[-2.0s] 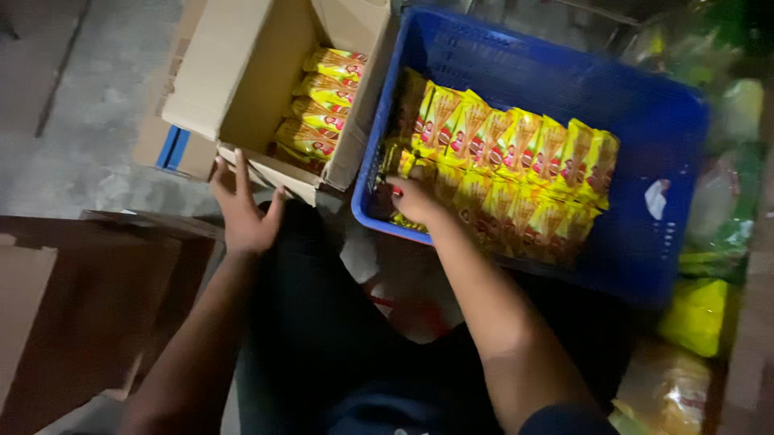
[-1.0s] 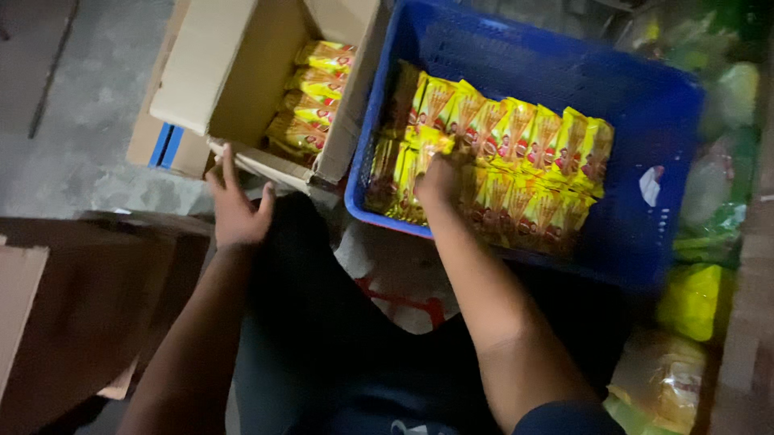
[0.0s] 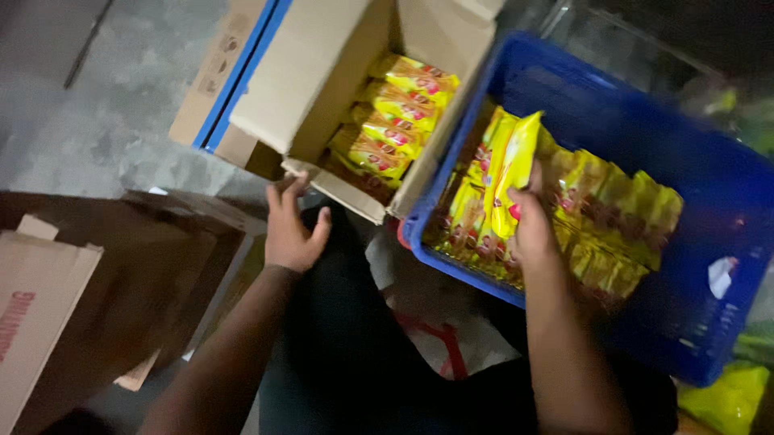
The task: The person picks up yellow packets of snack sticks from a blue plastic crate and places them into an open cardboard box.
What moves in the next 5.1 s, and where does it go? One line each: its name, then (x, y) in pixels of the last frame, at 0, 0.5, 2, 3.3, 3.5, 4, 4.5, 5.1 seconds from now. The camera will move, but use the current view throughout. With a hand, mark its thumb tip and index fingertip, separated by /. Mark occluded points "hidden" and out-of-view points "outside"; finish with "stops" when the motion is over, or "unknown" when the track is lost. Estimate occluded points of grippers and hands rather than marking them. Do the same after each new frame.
yellow snack stick packet: (515, 173) (357, 163) (364, 186) stops
yellow snack stick packet: hidden hidden hidden hidden hidden (571, 267) (571, 267) (588, 277)
left hand: (328, 215)/(306, 180) (325, 214)/(310, 183) (333, 227)/(324, 216) (334, 218)/(317, 208) (330, 210)/(329, 190) (333, 209)/(315, 181) (326, 195)/(305, 169) (327, 209)/(297, 198)
right hand: (515, 192)/(527, 165) (360, 182)/(349, 141) (390, 175)/(349, 166) (352, 157)/(347, 153) (431, 113)/(425, 99) (575, 285)/(571, 282) (633, 272)/(633, 265) (578, 271)/(603, 246)

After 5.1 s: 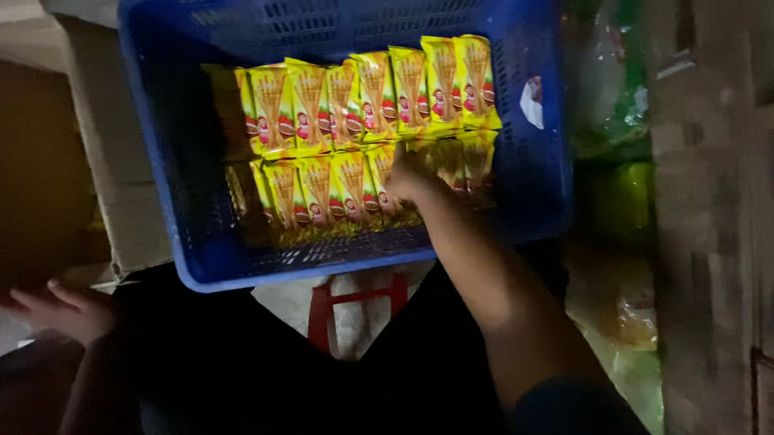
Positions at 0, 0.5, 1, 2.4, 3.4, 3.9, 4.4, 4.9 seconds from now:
yellow snack stick packet: (411, 181) (370, 182) (393, 167) (124, 192) (114, 190) (86, 196) (49, 205) (49, 205)
left hand: (45, 281)/outside outside outside outside outside outside outside outside
right hand: (386, 185)/(403, 144) (370, 202)/(383, 152) (396, 178)/(384, 167) (98, 208)/(73, 177) (74, 209)/(83, 180) (105, 244)/(71, 173) outside (347, 199)/(351, 196)

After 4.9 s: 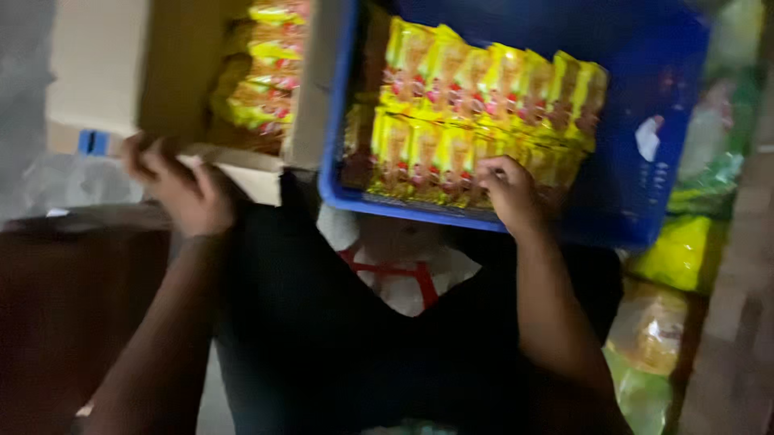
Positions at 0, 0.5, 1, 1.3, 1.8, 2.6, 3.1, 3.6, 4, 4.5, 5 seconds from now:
yellow snack stick packet: (486, 168) (456, 164) (449, 168) (466, 165) (470, 152) (265, 58) (284, 91) (277, 94) (249, 82) (256, 76) (256, 76)
left hand: (198, 169)/(172, 145) (201, 163)/(172, 152) (200, 166)/(166, 152) (201, 166)/(165, 151) (197, 158)/(168, 139) (218, 165)/(174, 151) (222, 165)/(186, 152) (213, 162)/(180, 149) (219, 164)/(184, 151) (216, 167)/(182, 151) (210, 169)/(173, 145)
right hand: (481, 172)/(477, 171) (461, 176)/(463, 150) (445, 187)/(464, 141) (464, 185)/(475, 149) (487, 165)/(492, 116) (266, 74)/(236, 42) (277, 105)/(254, 73) (235, 127)/(242, 87) (213, 91)/(228, 74) (290, 114)/(307, 116) (347, 156)/(322, 128)

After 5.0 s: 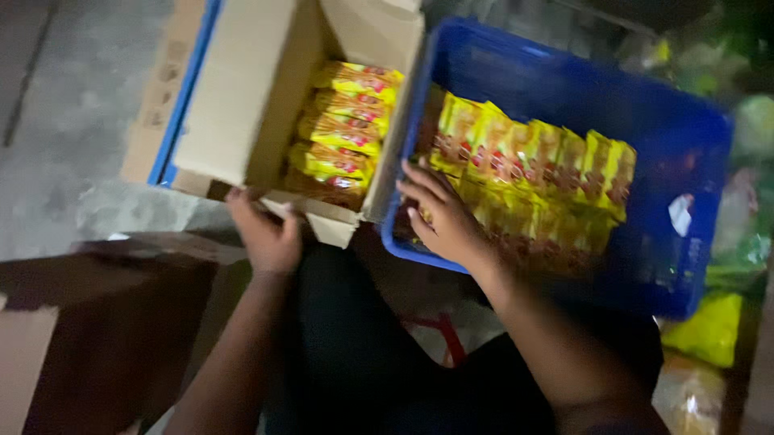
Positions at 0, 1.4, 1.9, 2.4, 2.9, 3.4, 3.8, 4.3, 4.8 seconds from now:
yellow snack stick packet: hidden (486, 215) (492, 169) (316, 64) (351, 111) (335, 103) (345, 110) (342, 101) (342, 101)
left hand: (285, 213)/(258, 190) (286, 208)/(253, 189) (269, 200)/(232, 182) (292, 208)/(266, 192) (297, 207)/(271, 194) (299, 208)/(272, 197) (297, 204)/(269, 193) (291, 204)/(264, 190) (281, 206)/(250, 188)
right hand: (411, 213)/(395, 188) (485, 228)/(482, 194) (514, 181)/(507, 153) (341, 103)/(323, 55) (362, 133)/(336, 101) (306, 150)/(311, 96) (328, 146)/(319, 108) (438, 154)/(419, 146) (510, 242)/(501, 233)

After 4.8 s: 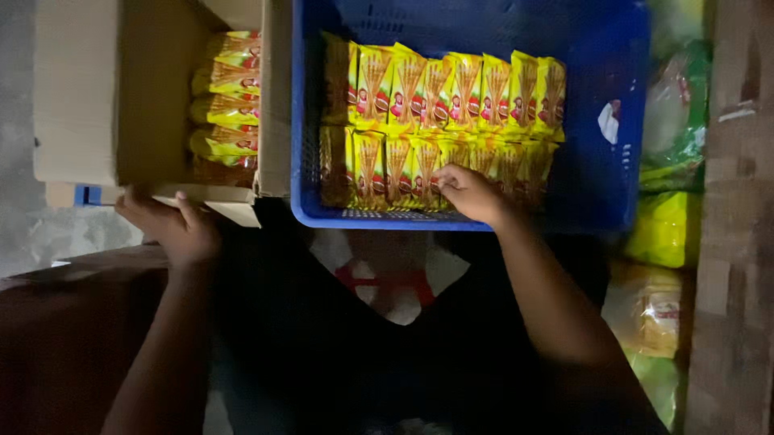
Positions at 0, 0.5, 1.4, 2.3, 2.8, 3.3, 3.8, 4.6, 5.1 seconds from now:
yellow snack stick packet: (399, 170) (371, 170) (393, 122) (231, 26) (249, 43) (245, 42) (228, 37) stops
left hand: (177, 200)/(140, 188) (172, 197)/(135, 184) (173, 198)/(127, 185) (200, 195)/(167, 187) (221, 199)/(182, 190) (211, 197)/(181, 191) (203, 194)/(156, 181) (172, 196)/(132, 182) (172, 201)/(129, 188)
right hand: (441, 190)/(434, 183) (366, 184)/(368, 140) (395, 120)/(380, 123) (235, 54)/(195, 1) (233, 47)/(229, 39) (253, 101)/(227, 48) (245, 79)/(213, 61) (363, 180)/(359, 159) (341, 176)/(346, 166)

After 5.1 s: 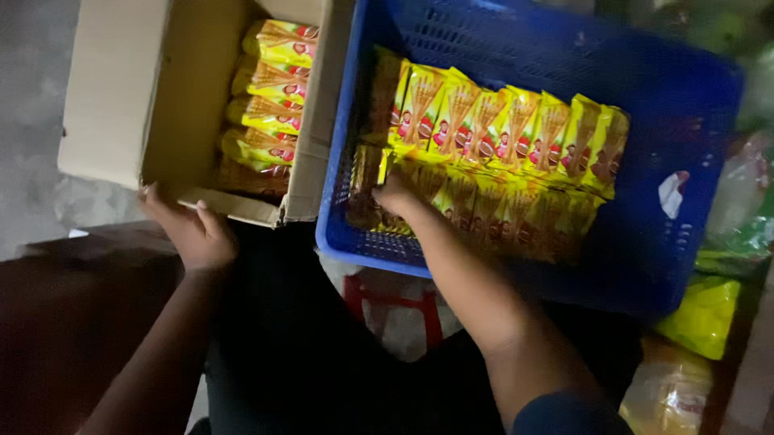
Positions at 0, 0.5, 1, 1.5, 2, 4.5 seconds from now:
yellow snack stick packet: (394, 191) (402, 181) (395, 172) (245, 143) (245, 161) hidden
left hand: (200, 209)/(160, 189) (199, 205)/(136, 178) (201, 202)/(125, 180) (186, 207)/(135, 179) (187, 204)/(124, 171) (166, 164)/(141, 160)
right hand: (373, 195)/(379, 184) (412, 185)/(417, 168) (390, 204)/(399, 160) (302, 185)/(248, 130) (262, 187)/(231, 159) (576, 153)/(588, 142)

